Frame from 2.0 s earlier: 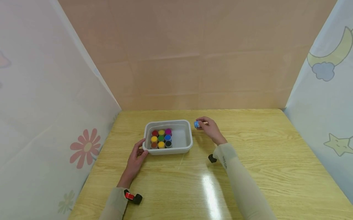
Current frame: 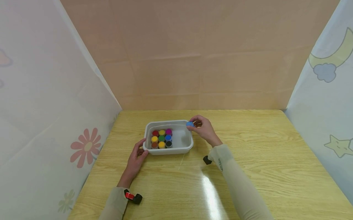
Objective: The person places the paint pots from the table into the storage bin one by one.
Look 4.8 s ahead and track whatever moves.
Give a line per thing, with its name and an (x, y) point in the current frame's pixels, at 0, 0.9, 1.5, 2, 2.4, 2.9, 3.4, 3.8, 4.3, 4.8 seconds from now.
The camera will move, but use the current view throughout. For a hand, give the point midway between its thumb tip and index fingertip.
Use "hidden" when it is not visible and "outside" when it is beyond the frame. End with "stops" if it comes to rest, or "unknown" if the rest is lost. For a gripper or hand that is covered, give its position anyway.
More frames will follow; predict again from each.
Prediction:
light blue paint pot: (190, 125) (186, 126) (182, 128) (180, 127) (178, 129) (177, 130) stops
right hand: (191, 125) (187, 126) (183, 128) (180, 127) (178, 129) (177, 131) stops

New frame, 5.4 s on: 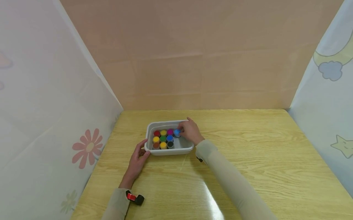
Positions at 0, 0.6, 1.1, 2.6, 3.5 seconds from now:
right hand: (181, 133) (180, 133) (180, 130) (193, 134) (195, 135)

